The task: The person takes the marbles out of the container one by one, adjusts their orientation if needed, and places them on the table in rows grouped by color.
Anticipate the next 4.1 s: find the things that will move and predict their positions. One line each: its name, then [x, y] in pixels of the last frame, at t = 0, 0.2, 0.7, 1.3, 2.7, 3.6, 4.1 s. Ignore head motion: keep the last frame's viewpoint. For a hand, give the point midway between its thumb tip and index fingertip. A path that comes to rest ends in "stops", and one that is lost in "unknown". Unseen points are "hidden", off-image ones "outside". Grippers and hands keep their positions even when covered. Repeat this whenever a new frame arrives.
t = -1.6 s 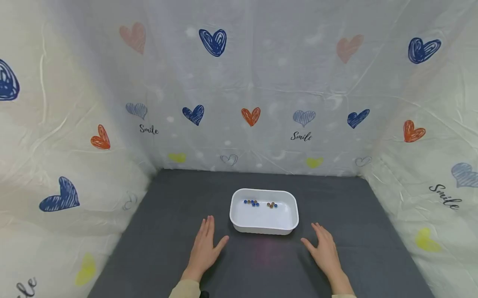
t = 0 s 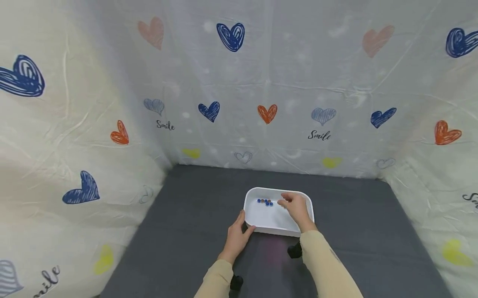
blue marble: [271, 204] [271, 204] [271, 204] [271, 205] [279, 198] [269, 249] [270, 250]
right hand: [264, 196] [261, 196] [257, 199] [258, 205] [265, 199] [256, 246] [256, 247]

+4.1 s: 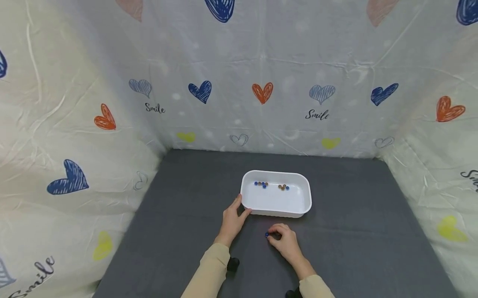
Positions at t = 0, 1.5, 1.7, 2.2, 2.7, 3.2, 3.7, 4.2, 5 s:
blue marble: [288, 188] [288, 188] [288, 188] [288, 188] [287, 189] [287, 190] [289, 187] [289, 199] [277, 231]
right hand: [253, 232] [270, 182] [270, 183] [272, 187] [272, 190] [272, 191] [274, 185] [274, 197] [262, 229]

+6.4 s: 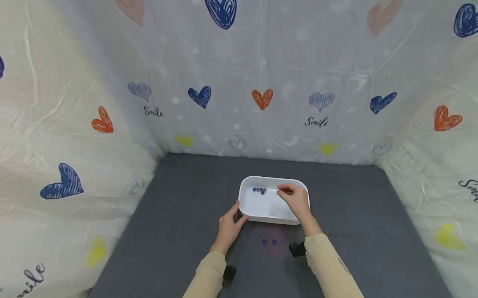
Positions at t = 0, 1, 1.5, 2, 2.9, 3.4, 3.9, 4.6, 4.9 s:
blue marble: [263, 192] [263, 192] [262, 194] [261, 195] [285, 192] [286, 229] [285, 242] stops
right hand: [263, 188] [248, 190] [246, 193] [246, 196] [270, 192] [271, 226] [270, 239] stops

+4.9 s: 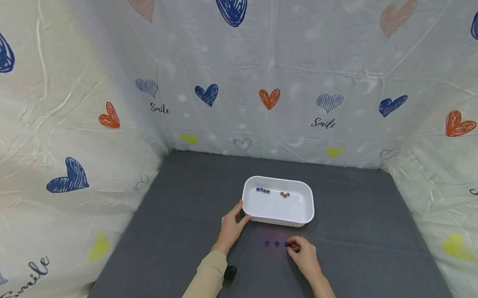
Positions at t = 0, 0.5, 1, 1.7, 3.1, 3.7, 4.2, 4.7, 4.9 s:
blue marble: [264, 190] [264, 190] [264, 190] [264, 190] [264, 191] [283, 186] [309, 223] [301, 243] [301, 243]
right hand: [272, 240] [275, 194] [258, 180] [250, 190] [250, 193] [269, 184] [293, 220] [285, 239] [285, 240]

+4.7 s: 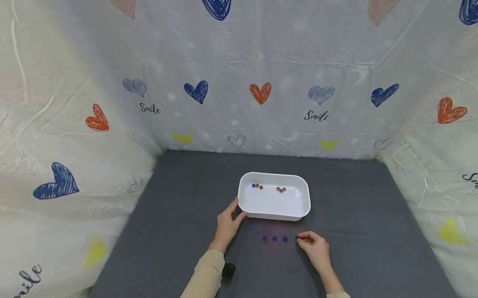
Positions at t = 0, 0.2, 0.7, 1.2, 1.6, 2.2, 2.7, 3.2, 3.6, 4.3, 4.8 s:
blue marble: [253, 185] [253, 185] [253, 185] [253, 185] [253, 185] [253, 185] [253, 185] [253, 186] [253, 188] [258, 184] [273, 186]
right hand: [282, 234] [281, 235] [283, 232] [283, 202] [263, 181] [240, 182] [237, 184] [238, 184] [238, 187] [243, 184] [258, 184]

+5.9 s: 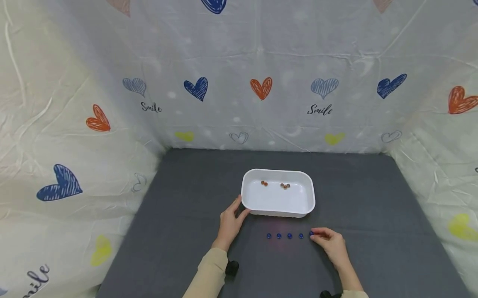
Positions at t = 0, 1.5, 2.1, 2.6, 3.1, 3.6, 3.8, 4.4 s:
right hand: [295, 229] [300, 217] [285, 182] [273, 177] [272, 181] [271, 185] [271, 185] [272, 180]

